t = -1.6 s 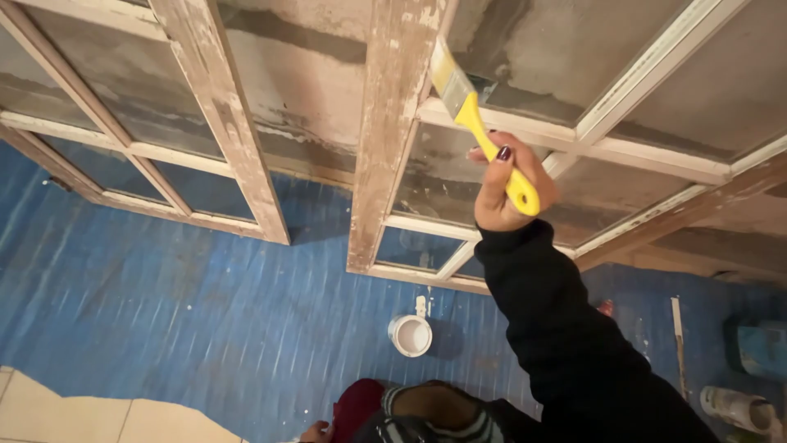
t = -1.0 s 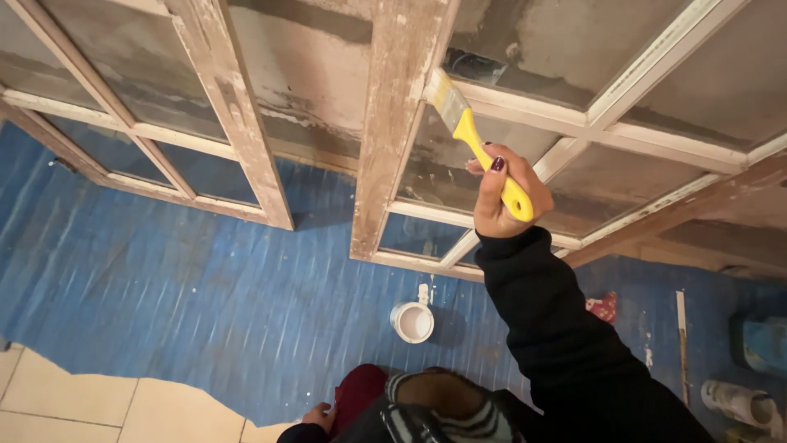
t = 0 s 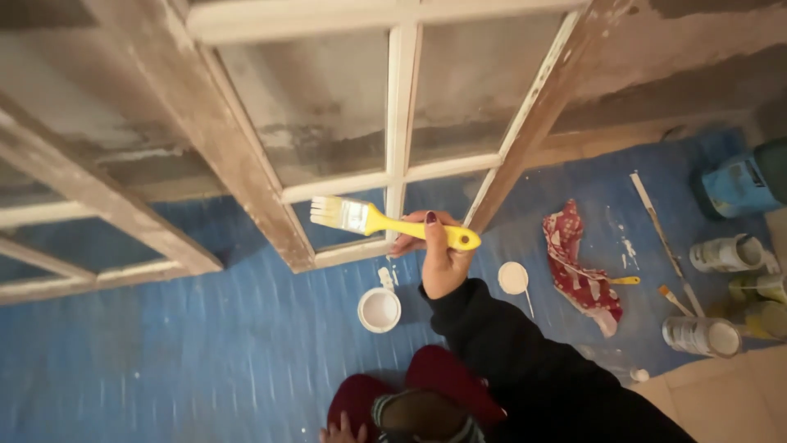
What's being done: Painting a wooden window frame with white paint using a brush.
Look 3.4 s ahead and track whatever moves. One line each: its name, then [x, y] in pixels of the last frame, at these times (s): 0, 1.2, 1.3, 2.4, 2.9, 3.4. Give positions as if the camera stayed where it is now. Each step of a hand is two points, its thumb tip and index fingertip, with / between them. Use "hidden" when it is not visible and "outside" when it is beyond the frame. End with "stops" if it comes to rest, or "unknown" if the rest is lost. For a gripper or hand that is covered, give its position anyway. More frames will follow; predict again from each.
yellow-handled wide paintbrush: [391, 224] [493, 382] [489, 385] [425, 324] [384, 307] [385, 304]
right hand: [434, 219]/[411, 220] [541, 390]/[514, 378] [539, 391]/[510, 380] [436, 315]/[431, 319] [382, 302]/[384, 307] [383, 300]/[385, 306]

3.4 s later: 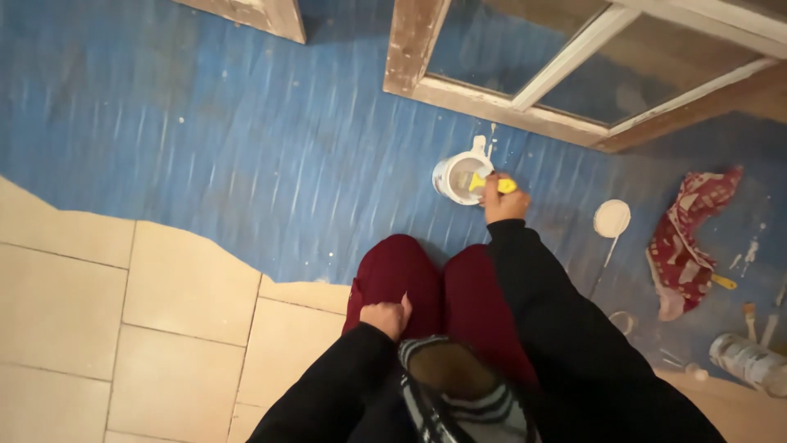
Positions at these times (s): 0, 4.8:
yellow-handled wide paintbrush: [486, 183] outside
right hand: [487, 177]/[484, 185] outside

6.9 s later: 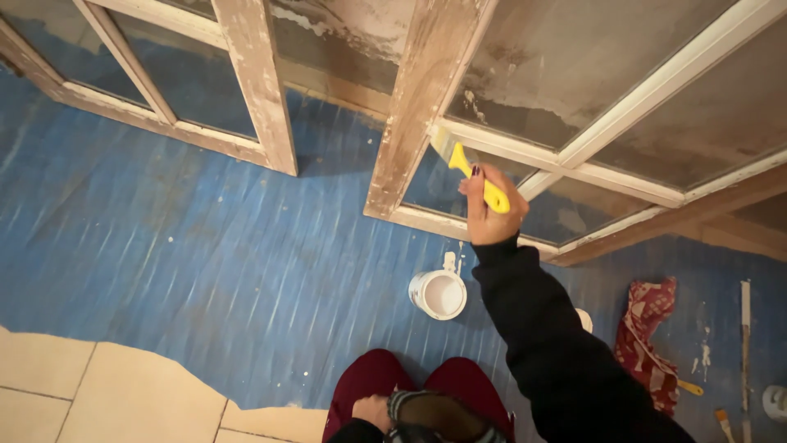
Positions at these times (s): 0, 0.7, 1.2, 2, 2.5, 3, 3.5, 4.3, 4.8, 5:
yellow-handled wide paintbrush: [469, 170] [490, 130] [572, 17] [582, 20] [483, 149] [511, 294] [464, 274] [461, 264] [478, 274] [489, 276]
left hand: [398, 397]/[386, 413] [401, 395]/[388, 412] [401, 406]/[392, 409] [400, 401]/[391, 406] [395, 401]/[391, 406] [398, 383]/[389, 402] stops
right hand: [476, 178]/[476, 167] [498, 136]/[495, 128] [590, 28]/[587, 11] [601, 46]/[594, 24] [495, 159]/[497, 146] [524, 284]/[519, 286] [464, 272]/[465, 273] [461, 262]/[464, 264] [481, 269]/[482, 273] [505, 269]/[501, 274]

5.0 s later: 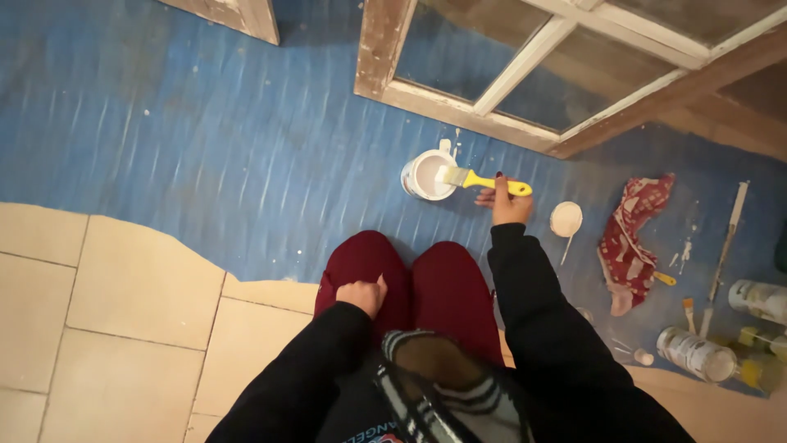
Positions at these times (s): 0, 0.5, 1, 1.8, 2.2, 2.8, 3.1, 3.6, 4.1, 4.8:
yellow-handled wide paintbrush: [482, 182] [487, 197] [481, 199] [488, 210] [489, 206] [475, 198] [480, 199] [481, 190] [455, 179] [448, 179]
left hand: [382, 281]/[369, 300] [383, 291]/[369, 309] [386, 300]/[372, 315] [387, 298]/[370, 314] [387, 295]/[372, 310] [386, 292]/[371, 309] stops
right hand: [500, 175]/[495, 180] [500, 191]/[495, 195] [481, 196]/[484, 196] [504, 206]/[498, 210] [501, 203]/[497, 207] [481, 194]/[480, 196] [489, 195]/[486, 198] [490, 188]/[488, 191] [456, 171]/[461, 174] [446, 174]/[451, 175]

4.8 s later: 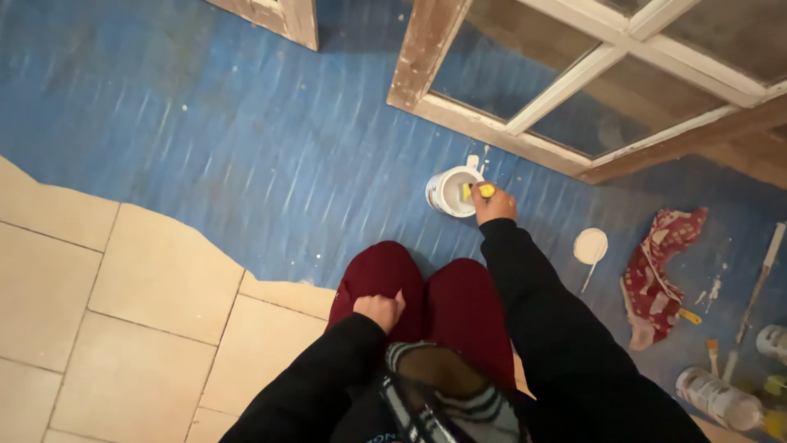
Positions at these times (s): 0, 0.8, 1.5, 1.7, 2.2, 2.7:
yellow-handled wide paintbrush: [475, 191] [476, 193] [501, 204] [505, 205] [474, 193] [484, 197]
right hand: [473, 185]/[478, 187] [477, 188]/[482, 187] [512, 198]/[516, 202] [516, 199]/[518, 202] [477, 188]/[485, 190] [495, 192]/[497, 192]

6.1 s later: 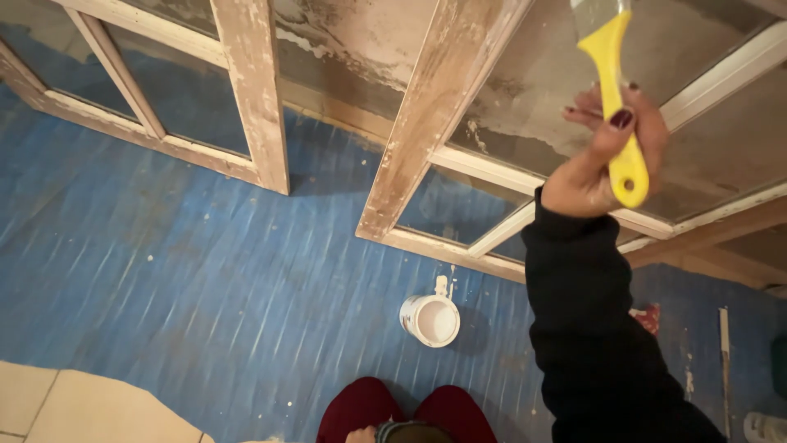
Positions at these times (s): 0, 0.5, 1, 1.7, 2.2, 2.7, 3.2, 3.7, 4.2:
yellow-handled wide paintbrush: [609, 68] [534, 116] [479, 184] [496, 135] [453, 182] [469, 160] [441, 208] [435, 203] [424, 185]
right hand: [626, 119]/[632, 89] [552, 150]/[552, 133] [495, 208]/[492, 196] [512, 172]/[515, 154] [462, 204]/[462, 193] [481, 178]/[482, 165] [454, 221]/[452, 216] [444, 215]/[451, 206] [432, 206]/[436, 198]

